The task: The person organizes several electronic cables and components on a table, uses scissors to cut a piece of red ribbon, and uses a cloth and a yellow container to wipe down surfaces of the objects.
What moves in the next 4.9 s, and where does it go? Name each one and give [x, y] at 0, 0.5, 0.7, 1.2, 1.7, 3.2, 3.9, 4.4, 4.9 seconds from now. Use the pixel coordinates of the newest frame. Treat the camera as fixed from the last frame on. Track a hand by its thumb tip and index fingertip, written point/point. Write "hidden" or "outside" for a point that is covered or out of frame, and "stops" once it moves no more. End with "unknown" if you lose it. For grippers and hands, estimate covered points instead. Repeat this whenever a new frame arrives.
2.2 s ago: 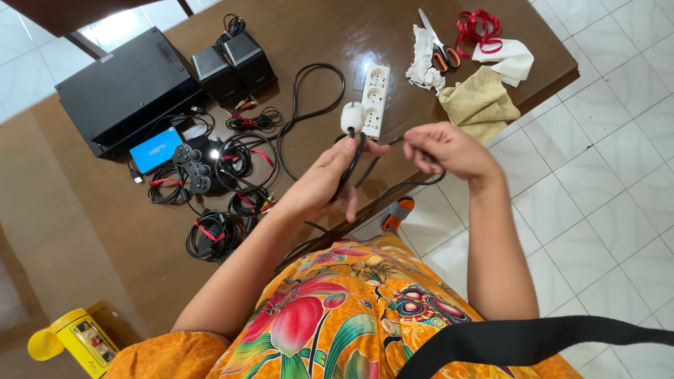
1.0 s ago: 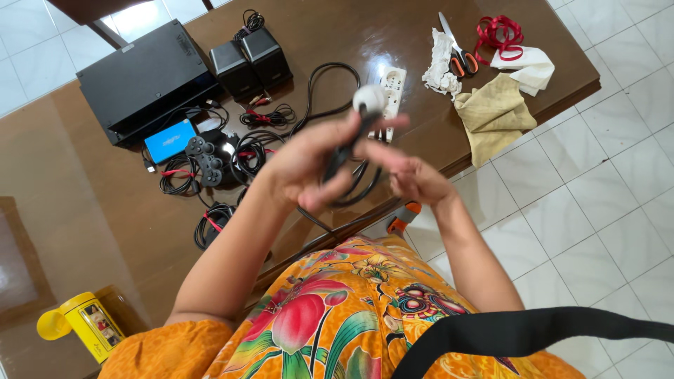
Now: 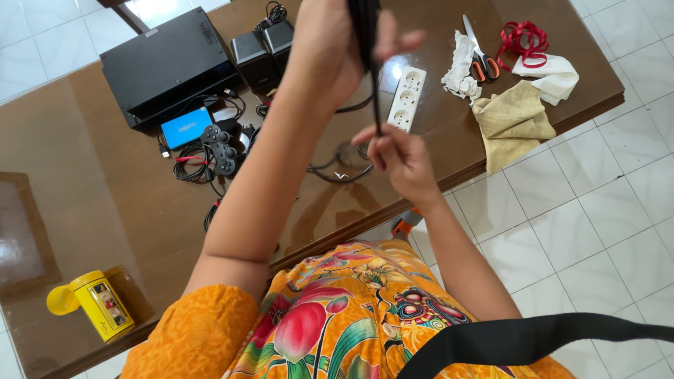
black power cord with white plug: [365, 37] [348, 155] [351, 152] [362, 126] [355, 90] [344, 157] [311, 84] [292, 149] [335, 160]
left hand: outside [348, 111]/[392, 141] [357, 132]/[379, 164] [362, 97]/[393, 110] [347, 44]/[370, 87] [348, 141]/[361, 130] [250, 30]/[305, 18] [250, 99]/[326, 115] [331, 135]/[350, 139]
right hand: [379, 138]/[361, 141] [392, 132]/[387, 132] [383, 111]/[394, 123] [391, 95]/[385, 89] [383, 155]/[376, 144] [372, 108]/[362, 128] [344, 204]/[347, 210] [367, 159]/[374, 172] [360, 129]/[351, 145]

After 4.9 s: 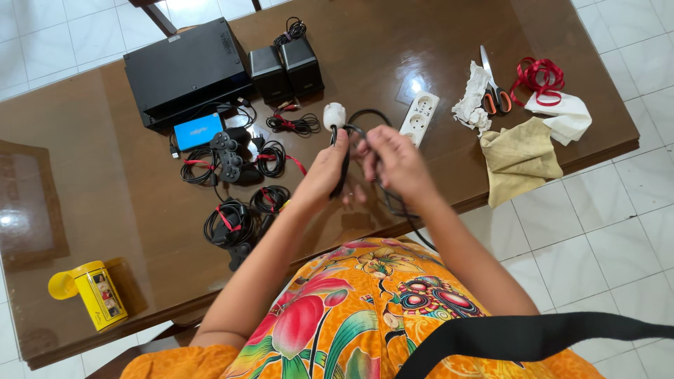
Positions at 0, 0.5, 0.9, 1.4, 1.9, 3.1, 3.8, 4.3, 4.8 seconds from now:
black power cord with white plug: [345, 163] [316, 120] [295, 73] [265, 66] [290, 102] [321, 136] [361, 139] [330, 109] [346, 171]
left hand: [343, 139]/[362, 144] [305, 75]/[318, 61] [230, 19]/[293, 14] [184, 19]/[249, 3] [242, 68]/[279, 48] [279, 70]/[358, 102] [367, 128]/[379, 132] [279, 59]/[320, 50] [355, 168]/[379, 166]
right hand: [373, 134]/[363, 150] [344, 173]/[343, 173] [352, 209]/[347, 198] [418, 156]/[396, 162] [487, 144]/[440, 117] [428, 204]/[432, 222] [378, 135]/[363, 123] [372, 190]/[360, 189] [392, 147]/[412, 150]

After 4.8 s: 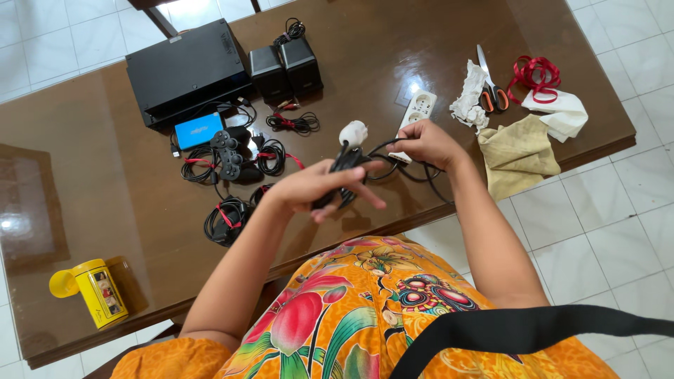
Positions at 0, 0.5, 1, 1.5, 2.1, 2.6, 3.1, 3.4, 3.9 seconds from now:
white power strip: [416, 116] [416, 116] [416, 116] [416, 116] [416, 116] [416, 116] [408, 127] [407, 129] [414, 124]
black power cord with white plug: [345, 174] [351, 129] [325, 96] [319, 106] [353, 161] [345, 145] [325, 116] [327, 141] [335, 194]
left hand: [354, 169]/[378, 168] [365, 129]/[368, 103] [337, 77]/[316, 40] [259, 75]/[318, 39] [378, 176]/[378, 144] [361, 143]/[362, 127] [315, 96]/[323, 66] [299, 114]/[337, 99] [359, 204]/[350, 216]
right hand: [390, 150]/[410, 152] [353, 164]/[359, 159] [350, 201]/[356, 193] [390, 195]/[390, 192] [392, 138]/[381, 143] [365, 169]/[357, 141] [355, 182]/[360, 158] [364, 187]/[359, 184] [358, 169]/[376, 172]

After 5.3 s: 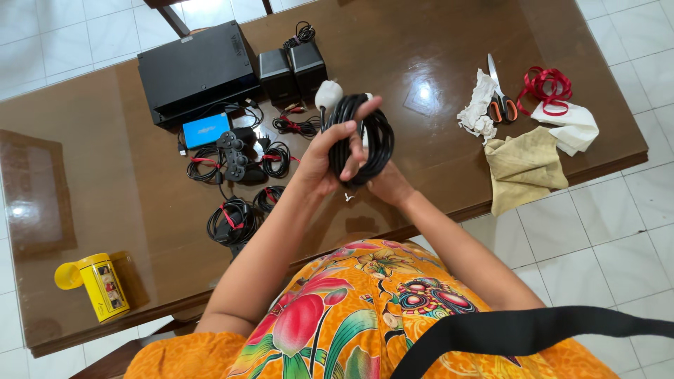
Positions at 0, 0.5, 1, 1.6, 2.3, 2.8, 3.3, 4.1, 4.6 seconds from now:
white power strip: [365, 137] [367, 160] [420, 184] [407, 203] [363, 194] [413, 192] [437, 159] stops
black power cord with white plug: [361, 139] [334, 203] [340, 195] [345, 157] [348, 122] [361, 147] [372, 150] [384, 159] [389, 151]
left hand: [347, 125]/[368, 103] [337, 176]/[365, 182] [362, 200]/[352, 209] [361, 133]/[366, 158] [376, 133]/[368, 132] [381, 155]/[376, 155] [379, 177]/[380, 160] [366, 156]/[359, 144] [358, 146]/[344, 121]
right hand: [360, 168]/[351, 162] [371, 159]/[351, 137] [386, 182]/[375, 161] [373, 161]/[375, 151] [364, 161]/[376, 148] [388, 153]/[391, 151] [392, 143]/[405, 142] [389, 137]/[400, 136] [512, 119]/[518, 114]

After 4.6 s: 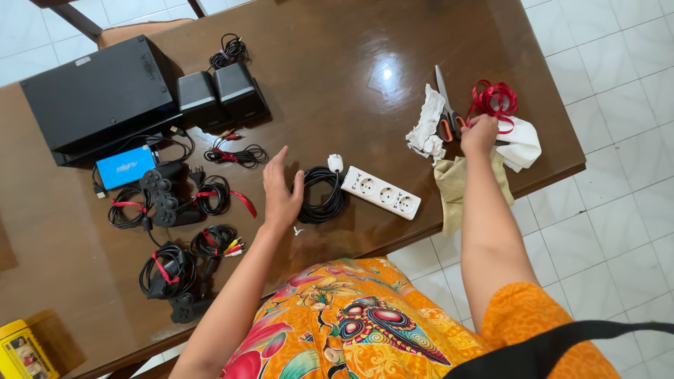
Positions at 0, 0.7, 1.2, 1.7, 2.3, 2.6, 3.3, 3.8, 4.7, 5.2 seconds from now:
scissors with orange and black handles: [447, 109] [447, 109] [421, 108] [421, 159] [396, 116] [409, 121] [452, 108] [445, 110] stops
short piece of red ribbon: hidden hidden hidden hidden hidden [375, 85] [341, 138] [316, 177] [350, 187] [315, 178]
left hand: [301, 173]/[282, 147] [400, 135]/[397, 118] [384, 97]/[388, 105] [379, 69]/[387, 75] [370, 72]/[379, 78] [363, 80]/[373, 87] [334, 138]/[344, 145] [308, 179]/[309, 186] [315, 173]/[322, 161] [288, 187]/[288, 186]
right hand: [467, 126]/[473, 120] [417, 118]/[415, 119] [424, 127]/[432, 108] [414, 176]/[406, 168] [417, 117]/[377, 128] [402, 116]/[396, 126] [447, 124]/[455, 111] [321, 178]/[323, 181] [334, 169]/[328, 166] [318, 177]/[317, 175]

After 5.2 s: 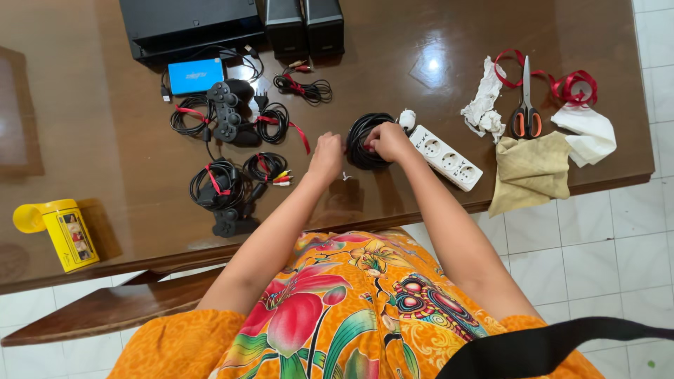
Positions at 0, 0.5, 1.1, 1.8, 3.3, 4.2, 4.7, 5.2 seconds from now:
short piece of red ribbon: [368, 145] [353, 143] [360, 137] [361, 145] [360, 142] [360, 143] stops
left hand: [340, 148]/[340, 148] [349, 150]/[339, 151] [359, 144]/[356, 138] [357, 146]/[357, 140] [360, 149]/[359, 145] [355, 145]/[354, 141] [353, 149]/[356, 145] [354, 150]/[353, 148]
right hand: [371, 145]/[369, 143] [362, 143]/[364, 139] [366, 137]/[364, 130] [370, 148]/[369, 142] [369, 141]/[371, 140] [367, 146]/[367, 144] [364, 140]/[362, 138] [360, 147]/[361, 143]

